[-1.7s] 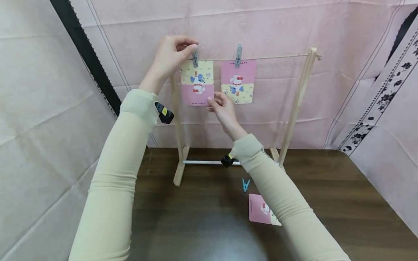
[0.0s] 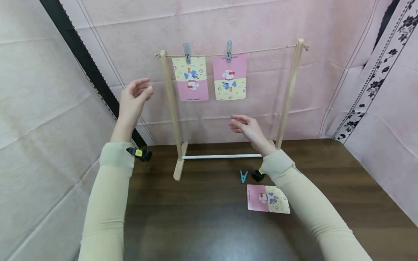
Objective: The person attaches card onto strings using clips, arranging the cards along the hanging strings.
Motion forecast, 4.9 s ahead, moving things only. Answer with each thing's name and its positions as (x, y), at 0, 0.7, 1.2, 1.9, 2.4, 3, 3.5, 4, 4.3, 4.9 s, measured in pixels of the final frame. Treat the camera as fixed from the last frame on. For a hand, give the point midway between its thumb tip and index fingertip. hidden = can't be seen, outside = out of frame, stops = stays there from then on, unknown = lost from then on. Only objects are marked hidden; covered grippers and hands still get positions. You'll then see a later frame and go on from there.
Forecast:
blue plastic clip: (244, 177) (244, 177) (244, 177) (244, 177) (244, 177) (244, 177) (244, 177) (245, 173) (252, 166) (268, 156)
left hand: (149, 83) (165, 121) (174, 135) (192, 149) (208, 158) (226, 166) (236, 172) (240, 178) (243, 181) (249, 188)
right hand: (230, 119) (265, 134) (267, 144) (258, 153) (253, 158) (246, 166) (245, 171) (249, 173) (256, 168) (272, 158)

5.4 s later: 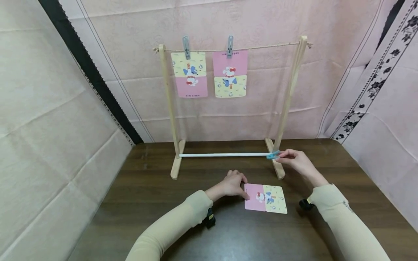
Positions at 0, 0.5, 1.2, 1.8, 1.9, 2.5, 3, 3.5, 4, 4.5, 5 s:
pink and yellow cartoon card: (265, 198) (264, 201) (261, 194) (249, 180) (249, 180) (255, 178) (258, 179) (264, 161) (266, 118) (270, 92) (271, 86)
blue plastic clip: (273, 155) (273, 155) (281, 153) (282, 153) (283, 149) (287, 144) (291, 145) (301, 130) (313, 102) (328, 67) (338, 27)
left hand: (247, 192) (245, 193) (244, 181) (242, 162) (243, 162) (251, 169) (255, 173) (261, 158) (262, 114) (265, 89) (266, 82)
right hand: (277, 158) (277, 158) (284, 152) (283, 149) (283, 147) (286, 141) (291, 142) (301, 129) (313, 100) (329, 64) (342, 19)

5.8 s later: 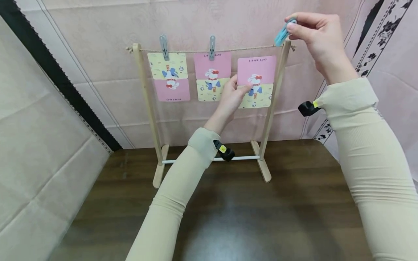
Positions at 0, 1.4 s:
blue plastic clip: (284, 33) (264, 46)
right hand: (285, 22) (260, 35)

